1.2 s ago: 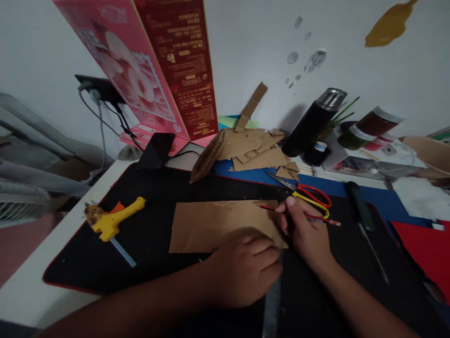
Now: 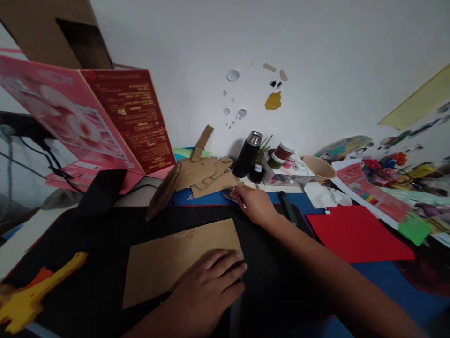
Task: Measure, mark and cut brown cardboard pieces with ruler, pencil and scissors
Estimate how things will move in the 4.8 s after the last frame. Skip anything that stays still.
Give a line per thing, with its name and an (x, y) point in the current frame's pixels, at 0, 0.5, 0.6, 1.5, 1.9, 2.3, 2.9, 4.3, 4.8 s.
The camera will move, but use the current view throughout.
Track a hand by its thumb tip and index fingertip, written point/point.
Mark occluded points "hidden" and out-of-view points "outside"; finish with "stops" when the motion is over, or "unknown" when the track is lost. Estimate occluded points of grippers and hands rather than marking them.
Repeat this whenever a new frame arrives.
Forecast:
rectangular brown cardboard sheet: (184, 259) (184, 259) (184, 259) (184, 259) (184, 259) (184, 259) (192, 265) (219, 247) (222, 242)
clear plastic ruler: (237, 302) (237, 302) (242, 302) (248, 227) (231, 197) (251, 200) stops
scissors with red and yellow handles: (238, 201) (238, 201) (238, 201) (251, 208) (252, 209) (254, 211) (260, 220) (252, 237) (250, 236)
left hand: (234, 297)/(246, 286) (235, 301)/(251, 289) (233, 298)/(252, 294) (207, 223)/(218, 221) (210, 194)/(213, 192) (207, 227)/(208, 210) (203, 298)/(223, 250) (203, 255)/(191, 240) (230, 249)/(218, 263)
right hand: (238, 196)/(234, 197) (241, 193)/(245, 190) (245, 200)/(247, 195) (257, 212)/(252, 207) (260, 213)/(253, 208) (258, 216)/(252, 208) (263, 234)/(257, 224) (251, 251)/(247, 246) (251, 254)/(247, 249)

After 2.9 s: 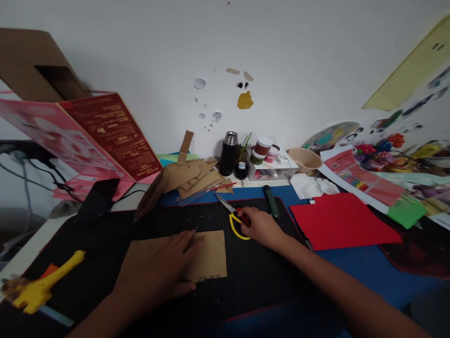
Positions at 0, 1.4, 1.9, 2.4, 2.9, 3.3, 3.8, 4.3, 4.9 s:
rectangular brown cardboard sheet: (176, 258) (199, 240) (199, 237) (179, 197) (185, 200) (196, 205) (159, 181) (165, 185) (184, 187)
scissors with red and yellow handles: (234, 214) (221, 232) (216, 228) (215, 211) (180, 216) (182, 224) (186, 213) (163, 222) (179, 214)
left hand: (185, 286)/(204, 243) (177, 248)/(174, 236) (201, 241)/(195, 254) (174, 205)/(173, 209) (170, 198)/(179, 196) (179, 202)/(184, 203) (150, 190)/(152, 188) (150, 193)/(152, 196) (181, 205)/(182, 198)
right hand: (244, 227)/(239, 218) (228, 243)/(226, 239) (228, 246)/(225, 241) (226, 226)/(227, 228) (181, 225)/(186, 221) (191, 220)/(185, 218) (200, 213)/(191, 217) (204, 205)/(196, 221) (199, 210)/(205, 210)

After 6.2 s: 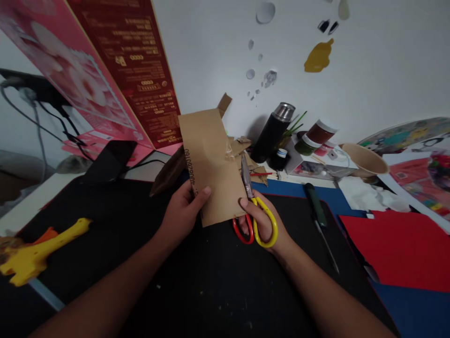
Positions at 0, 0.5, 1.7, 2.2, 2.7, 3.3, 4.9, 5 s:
rectangular brown cardboard sheet: (213, 167) (215, 166) (215, 165) (179, 78) (192, 95) (222, 106) (218, 116) (224, 148)
scissors with red and yellow handles: (252, 202) (251, 202) (250, 208) (243, 208) (243, 218) (249, 211) (264, 204) (277, 192)
left hand: (215, 187)/(213, 179) (213, 187)/(214, 189) (221, 196)/(217, 202) (194, 117)/(196, 128) (202, 130)/(201, 139) (230, 145)/(223, 153) (201, 132)/(198, 150) (206, 151)/(203, 165)
right hand: (239, 197)/(240, 202) (237, 200)/(239, 203) (237, 202)/(236, 207) (254, 213)/(222, 200) (233, 220)/(220, 214) (239, 213)/(229, 208) (260, 197)/(244, 194) (278, 184)/(256, 184)

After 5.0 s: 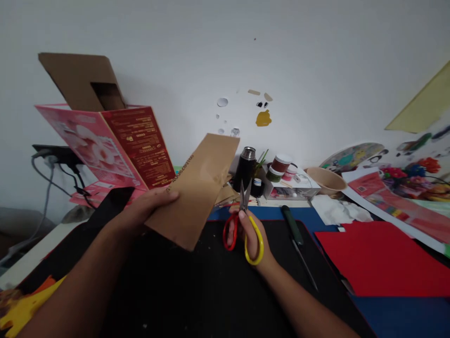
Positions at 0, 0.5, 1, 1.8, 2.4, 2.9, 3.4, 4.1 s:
rectangular brown cardboard sheet: (198, 188) (214, 227) (221, 217) (190, 232) (202, 237) (224, 203) (226, 198) (214, 184)
scissors with red and yellow handles: (243, 216) (265, 204) (272, 206) (260, 205) (232, 228) (251, 214) (253, 212) (249, 216)
left hand: (183, 193)/(185, 202) (202, 228)/(195, 233) unknown
right hand: (240, 210)/(229, 212) (259, 197)/(252, 206) (264, 199)/(262, 203) (257, 196)/(247, 201) (219, 233)/(221, 235) (238, 210)/(237, 208) (240, 210)/(235, 205) (237, 212)/(235, 213)

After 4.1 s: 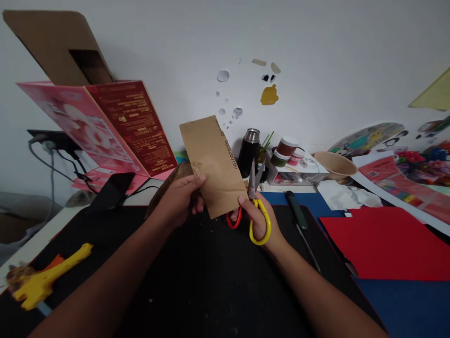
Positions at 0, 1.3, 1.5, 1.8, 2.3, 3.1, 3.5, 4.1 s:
rectangular brown cardboard sheet: (214, 167) (188, 138) (189, 138) (188, 139) (191, 145) stops
scissors with red and yellow handles: (252, 200) (226, 225) stops
left hand: (211, 177)/(204, 189) (189, 159)/(186, 176) (190, 161)/(186, 178) stops
right hand: (238, 196)/(237, 197) (211, 228)/(210, 227) (211, 227)/(210, 226) (211, 228)/(210, 227) (212, 225)/(211, 225) (211, 226)/(211, 227) stops

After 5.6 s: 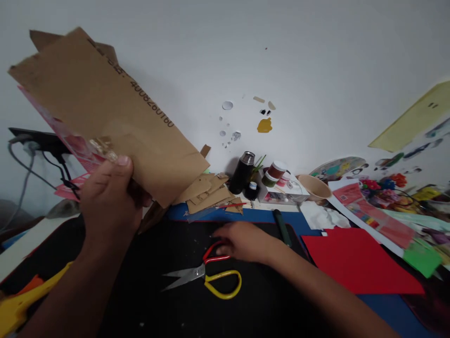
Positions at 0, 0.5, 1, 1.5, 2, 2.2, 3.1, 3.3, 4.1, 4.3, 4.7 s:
rectangular brown cardboard sheet: (116, 120) (124, 125) (152, 140) (181, 176) (159, 205) (160, 213) (171, 235) (172, 236) (177, 256) (173, 258) (173, 258)
red pencil: (236, 204) (230, 206) (234, 210) (240, 221) (221, 250) (207, 272) (243, 263) (251, 252) (240, 230) (235, 230) (234, 231)
left hand: (145, 156)/(131, 173) (144, 155)/(132, 178) (158, 163)/(154, 182) (185, 184)/(179, 190) (171, 216)/(163, 215) (173, 221)/(162, 225) (193, 289)/(198, 284) (184, 268)/(185, 242) (196, 267)/(186, 237) stops
right hand: (219, 251)/(213, 239) (231, 207)/(235, 205) (241, 214)/(241, 211) (231, 230)/(238, 233) (211, 248)/(202, 247) (199, 270)/(192, 268) (232, 258)/(227, 264) (242, 243)/(234, 253) (231, 226)/(223, 236) (226, 229)/(221, 239) (226, 233)/(221, 244)

